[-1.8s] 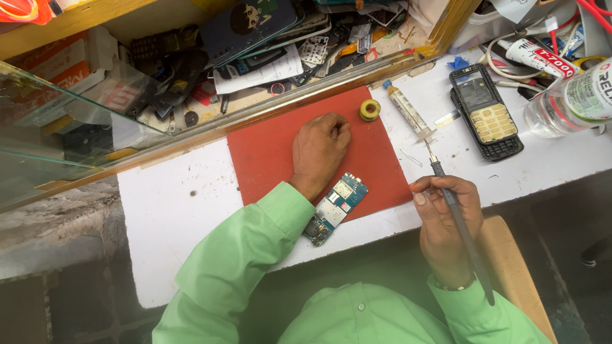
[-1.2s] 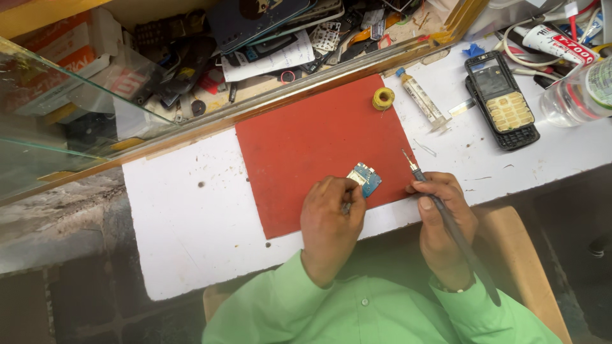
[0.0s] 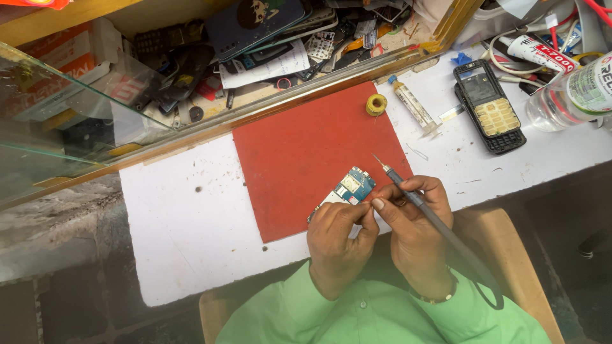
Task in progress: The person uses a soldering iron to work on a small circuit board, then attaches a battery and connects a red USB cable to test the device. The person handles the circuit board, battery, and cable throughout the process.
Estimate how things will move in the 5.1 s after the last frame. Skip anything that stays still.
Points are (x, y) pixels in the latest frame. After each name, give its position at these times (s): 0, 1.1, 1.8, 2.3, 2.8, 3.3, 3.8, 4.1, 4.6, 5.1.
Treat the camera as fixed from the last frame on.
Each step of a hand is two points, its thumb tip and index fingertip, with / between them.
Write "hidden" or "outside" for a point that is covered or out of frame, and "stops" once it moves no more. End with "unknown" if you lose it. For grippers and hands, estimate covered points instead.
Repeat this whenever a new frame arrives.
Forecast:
soldering iron with gray handle: (430, 216) (439, 229) (422, 236) (418, 235) (415, 234) (414, 234) (414, 235) (414, 235) (416, 235) (423, 235)
left hand: (370, 207)/(367, 208) (355, 190)/(352, 198) stops
right hand: (382, 203)/(404, 185) (409, 205)/(415, 194) (390, 205)/(397, 197) (386, 206)/(395, 195) (386, 205)/(394, 194) (385, 204)/(393, 194) (385, 204)/(393, 193) (384, 204)/(392, 194) (388, 206)/(396, 194) (391, 205)/(399, 196)

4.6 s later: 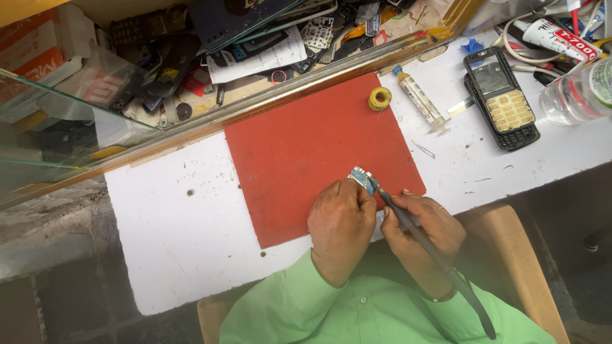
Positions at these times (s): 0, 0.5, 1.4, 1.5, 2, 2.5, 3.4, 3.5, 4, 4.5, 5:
soldering iron with gray handle: (422, 239) (429, 240) (426, 240) (425, 240) (428, 239) (453, 222) (447, 220) (450, 220) (439, 244) (434, 248) (433, 249)
left hand: (361, 190)/(354, 200) (359, 190)/(354, 200) (361, 192)/(355, 198) (361, 192)/(355, 198) (359, 189)/(354, 197) (357, 190)/(355, 192) (354, 205)/(349, 211) (352, 200)/(347, 208) (357, 195)/(352, 199) stops
right hand: (392, 208)/(400, 196) (395, 207)/(404, 198) (391, 208)/(401, 197) (391, 208)/(401, 197) (392, 207)/(402, 196) (422, 194)/(425, 175) (397, 185)/(407, 172) (407, 186)/(415, 173) (411, 213)/(410, 200) (402, 214)/(407, 204) (394, 214)/(403, 204)

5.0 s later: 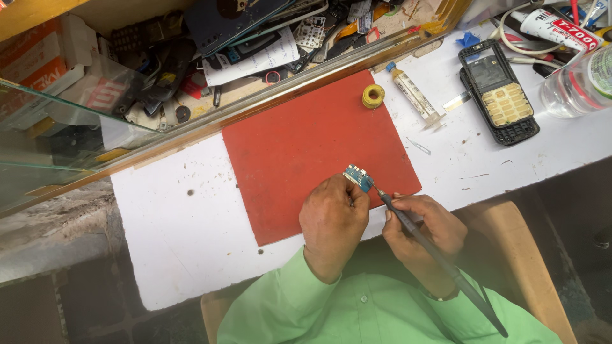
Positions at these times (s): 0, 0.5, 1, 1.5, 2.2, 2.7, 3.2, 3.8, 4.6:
soldering iron with gray handle: (427, 246) (424, 244) (420, 242) (418, 241) (416, 241) (416, 240) (416, 240) (430, 236) (470, 217)
left hand: (356, 190)/(350, 196) (356, 188)/(350, 194) (357, 191)/(351, 197) (357, 191)/(352, 197) (358, 191)/(352, 197) (358, 191)/(352, 197) (359, 191)/(353, 197) (358, 190)/(352, 195) (350, 186)/(345, 185)
right hand: (389, 211)/(397, 200) (388, 208)/(395, 197) (384, 203)/(393, 194) (383, 201)/(391, 193) (382, 203)/(389, 194) (381, 202)/(390, 194) (382, 202)/(391, 194) (391, 204)/(397, 195) (431, 188)/(441, 184)

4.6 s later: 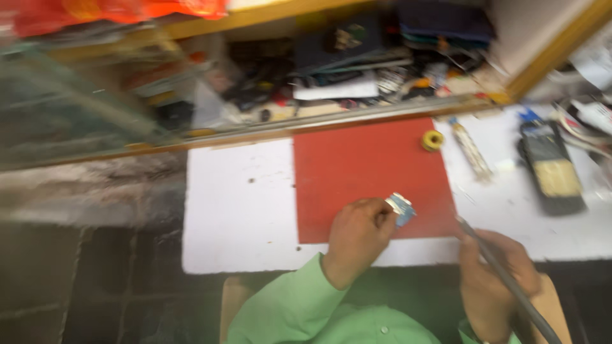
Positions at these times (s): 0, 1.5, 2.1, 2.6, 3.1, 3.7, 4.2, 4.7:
soldering iron with gray handle: (505, 277) hidden hidden (449, 190) (443, 250) (430, 248) (416, 254) (411, 251)
blue phone circuit board: (400, 209) hidden hidden (386, 176) (373, 199) (375, 194) (371, 201) (368, 200)
left hand: (394, 216)/(389, 214) (345, 169)/(342, 148) (360, 152)/(361, 111) (189, 229)/(174, 171) (356, 218)/(350, 199) (366, 212)/(365, 209) (357, 223)/(363, 218) (359, 210)/(365, 206)

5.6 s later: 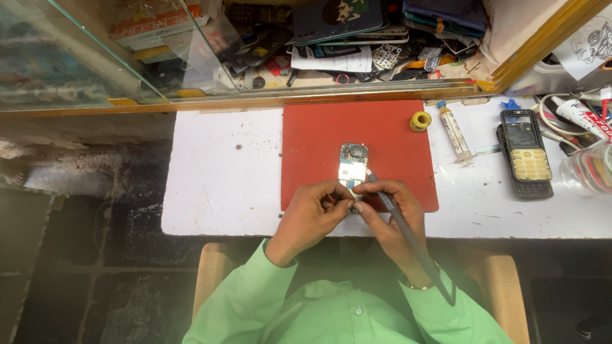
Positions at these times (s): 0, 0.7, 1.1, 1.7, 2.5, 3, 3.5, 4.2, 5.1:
soldering iron with gray handle: (402, 224) (396, 229) (440, 235) (428, 249) (425, 246) (421, 245) stops
left hand: (349, 203)/(349, 205) (343, 204)/(340, 204) (337, 206)/(334, 205) stops
right hand: (362, 204)/(370, 188) (360, 206)/(368, 194) (414, 210)/(407, 201) (388, 228)/(389, 216) (375, 225)/(376, 214) (373, 225)/(374, 214) stops

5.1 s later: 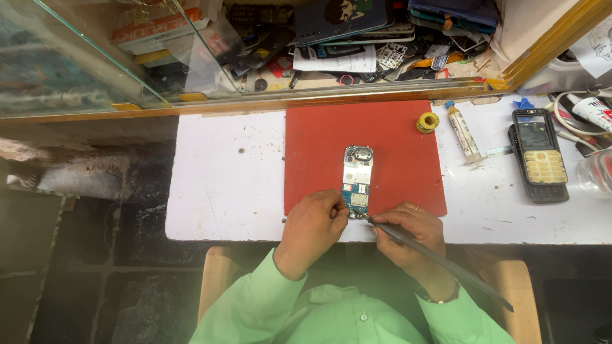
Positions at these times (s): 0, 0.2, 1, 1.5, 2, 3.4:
soldering iron with gray handle: (425, 251) (425, 252) (426, 250) (424, 252) (428, 249) (565, 248)
left hand: (342, 212)/(338, 212) (343, 211)/(339, 211) (343, 210)/(339, 210) (344, 211)/(340, 210) (343, 211)/(341, 209) (356, 190)/(350, 188)
right hand: (376, 229)/(377, 217) (377, 229)/(376, 218) (377, 228)/(378, 217) (377, 229)/(377, 217) (380, 227)/(381, 216) (537, 234)/(538, 231)

